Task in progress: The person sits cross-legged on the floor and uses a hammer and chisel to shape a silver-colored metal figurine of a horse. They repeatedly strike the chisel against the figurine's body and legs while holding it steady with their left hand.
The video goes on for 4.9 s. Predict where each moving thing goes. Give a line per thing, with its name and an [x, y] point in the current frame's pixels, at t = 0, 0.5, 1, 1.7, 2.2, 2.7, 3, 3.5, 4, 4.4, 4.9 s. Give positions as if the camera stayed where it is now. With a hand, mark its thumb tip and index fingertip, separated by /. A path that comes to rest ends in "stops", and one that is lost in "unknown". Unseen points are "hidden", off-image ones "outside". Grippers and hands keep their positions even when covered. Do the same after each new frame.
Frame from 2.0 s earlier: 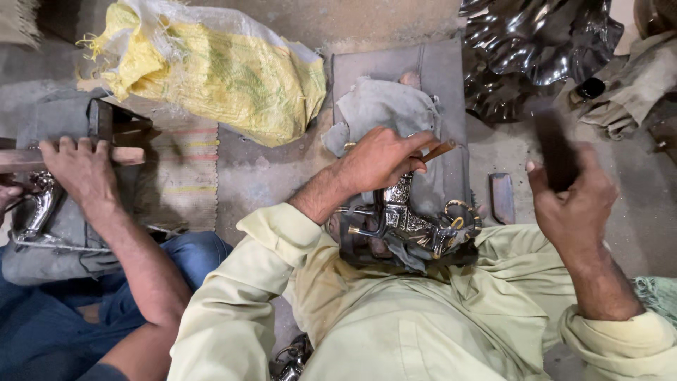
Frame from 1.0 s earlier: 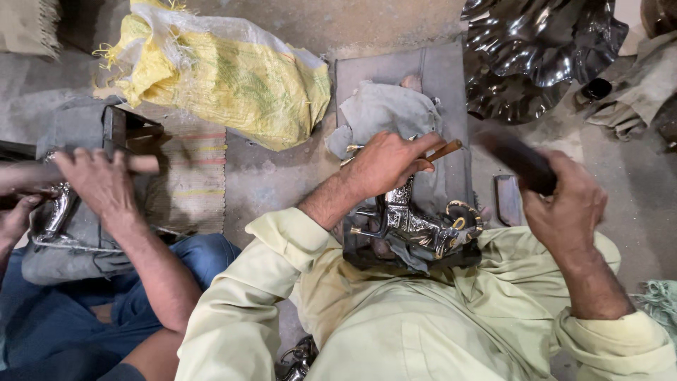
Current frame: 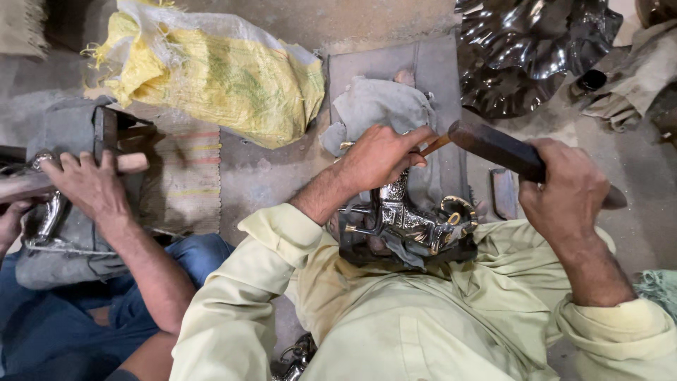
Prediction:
dark wooden mallet bar: [529, 162] [540, 183] [506, 180] [533, 150] [532, 155] [525, 164] [526, 174] [505, 171] [519, 163] [517, 161] [526, 152]
right hand: [529, 167]/[530, 149] [530, 191]/[522, 167] [488, 192]/[499, 180] [510, 165]/[523, 148] [508, 168]/[520, 150] [521, 179]/[525, 158] [520, 188]/[524, 166] [487, 190]/[497, 174] [504, 176]/[510, 152] [498, 173]/[508, 152] [506, 164]/[525, 150]

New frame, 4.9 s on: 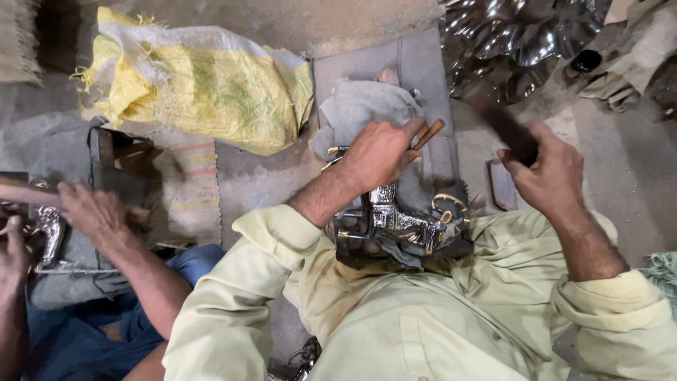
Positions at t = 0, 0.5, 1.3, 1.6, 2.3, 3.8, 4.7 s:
dark wooden mallet bar: [519, 142] [512, 202] [496, 263] [484, 259] [484, 259] [484, 259] [528, 237]
small rusty chisel: [424, 139] [370, 129] [346, 174] [448, 241] hidden hidden hidden
small brown chisel: hidden hidden hidden hidden [591, 294] [425, 231] [371, 132]
left hand: [419, 158]/[418, 129] [379, 150]/[372, 128] [358, 185]/[350, 163] [443, 261]/[445, 220] [424, 284]/[427, 260] [428, 250]/[429, 238] [389, 155]/[377, 133]
right hand: [503, 154]/[521, 138] [490, 210]/[494, 200] [483, 258]/[504, 237] [501, 253]/[484, 232] [604, 271]/[611, 263] [435, 249]/[439, 216] [534, 221]/[517, 220]

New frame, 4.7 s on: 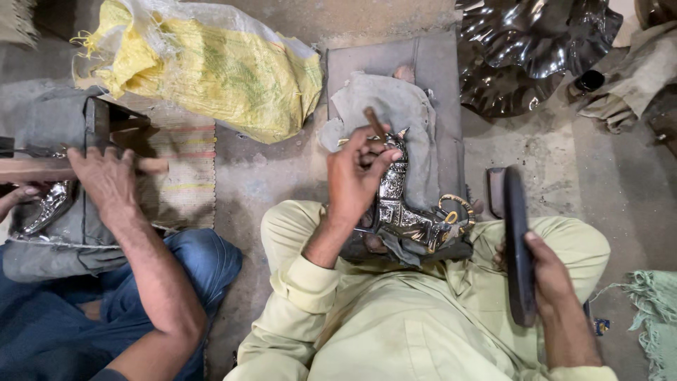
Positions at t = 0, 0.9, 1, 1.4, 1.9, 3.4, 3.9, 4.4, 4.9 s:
dark wooden mallet bar: [518, 247] [521, 158] [524, 152] [534, 148] [529, 145] [535, 126] [537, 125] [536, 108] [530, 107]
small brown chisel: [379, 129] [385, 162] [389, 158] [385, 158] [389, 155] [390, 150] [393, 146] stops
left hand: [394, 154]/[385, 131] [391, 165]/[389, 151] [391, 165]/[388, 152] [386, 166]/[391, 150] [392, 165]/[393, 148] [395, 162]/[393, 140] [391, 160]/[392, 140] [398, 157]/[388, 140] [399, 159]/[392, 138]
right hand: [526, 232]/[509, 230] [510, 161]/[501, 132] [508, 150]/[508, 121] [516, 160]/[507, 127] [514, 144]/[519, 122] [524, 137]/[516, 109] [533, 133]/[518, 107] [526, 121]/[510, 89] [518, 116]/[505, 91]

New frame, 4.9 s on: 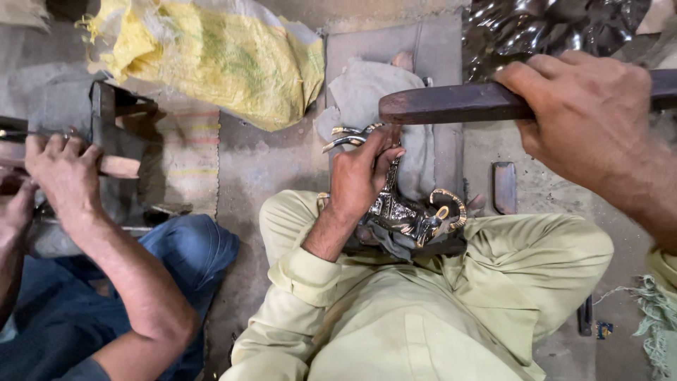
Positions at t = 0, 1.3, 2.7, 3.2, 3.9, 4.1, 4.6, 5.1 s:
dark wooden mallet bar: [534, 98] [525, 74] [528, 68] [516, 64] [505, 57] [518, 55] [514, 60] [518, 55]
right hand: [522, 108]/[508, 81] [507, 97]/[495, 61] [517, 93]/[500, 60] [516, 89]/[508, 56] [494, 77]/[496, 42] [507, 83]/[492, 38] [506, 84]/[493, 56] [499, 73]/[488, 38]

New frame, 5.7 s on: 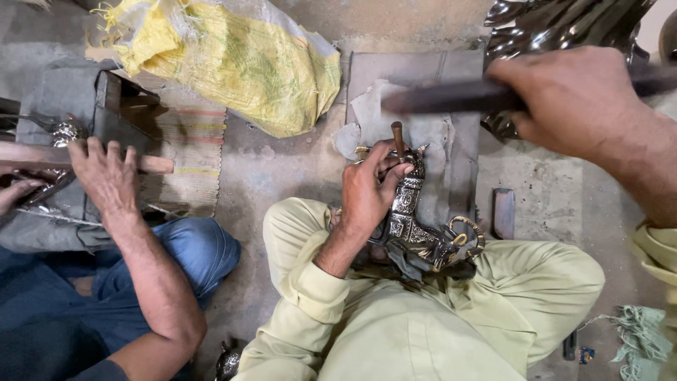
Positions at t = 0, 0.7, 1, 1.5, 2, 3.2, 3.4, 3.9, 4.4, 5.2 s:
dark wooden mallet bar: [529, 92] [533, 89] [525, 85] [532, 89] [529, 72] [536, 181] [514, 228] [519, 260] [518, 235] [518, 240]
small brown chisel: [400, 144] [404, 144] [406, 144] [398, 144] [400, 142] [359, 165] [378, 175] [400, 236] [380, 227] [364, 181]
engraved silver animal figurine: [405, 226] [405, 226] [405, 226] [405, 226] [405, 226] [409, 224] [413, 228] [419, 259] [412, 237] [406, 236]
left hand: [409, 165]/[398, 147] [414, 164]/[404, 141] [412, 165]/[401, 143] [408, 166]/[397, 144] [412, 164]/[401, 142] [382, 185]/[375, 162] [394, 196]/[390, 174] [410, 260]/[412, 236] [399, 230]/[388, 234] [381, 203]/[376, 178]
right hand: [525, 117]/[508, 82] [516, 113]/[506, 79] [524, 114]/[517, 81] [522, 114]/[507, 85] [514, 93]/[498, 65] [503, 207]/[504, 185] [481, 251]/[487, 235] [482, 276]/[491, 272] [477, 244]/[487, 240] [485, 247]/[490, 245]

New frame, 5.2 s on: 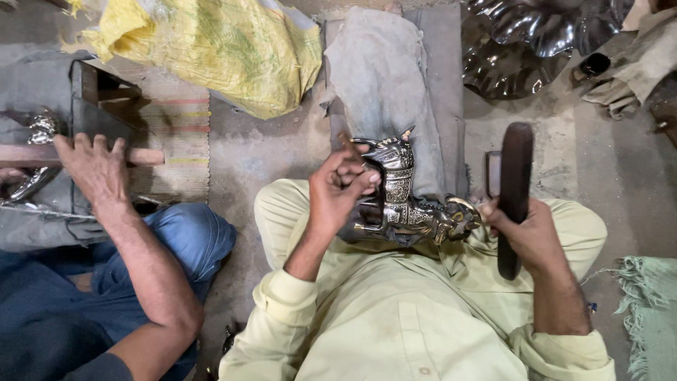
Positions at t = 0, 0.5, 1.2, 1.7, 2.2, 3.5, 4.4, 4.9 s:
dark wooden mallet bar: [514, 201] [519, 171] [536, 110] [546, 103] [545, 99] [536, 121] [539, 110] [537, 121]
small brown chisel: [353, 153] [404, 141] [404, 142] [405, 143] [407, 141] [413, 145] stops
left hand: [373, 174]/[366, 149] [401, 155]/[402, 132] [403, 155]/[398, 138] [401, 155]/[400, 134] [393, 157]/[400, 134] [401, 160]/[411, 135] stops
right hand: [482, 211]/[486, 210] [495, 193]/[506, 172] [517, 111]/[511, 87] [538, 111]/[532, 83] [536, 114]/[533, 86] [536, 130]/[546, 100] [536, 129]/[534, 102] [534, 132]/[542, 101]

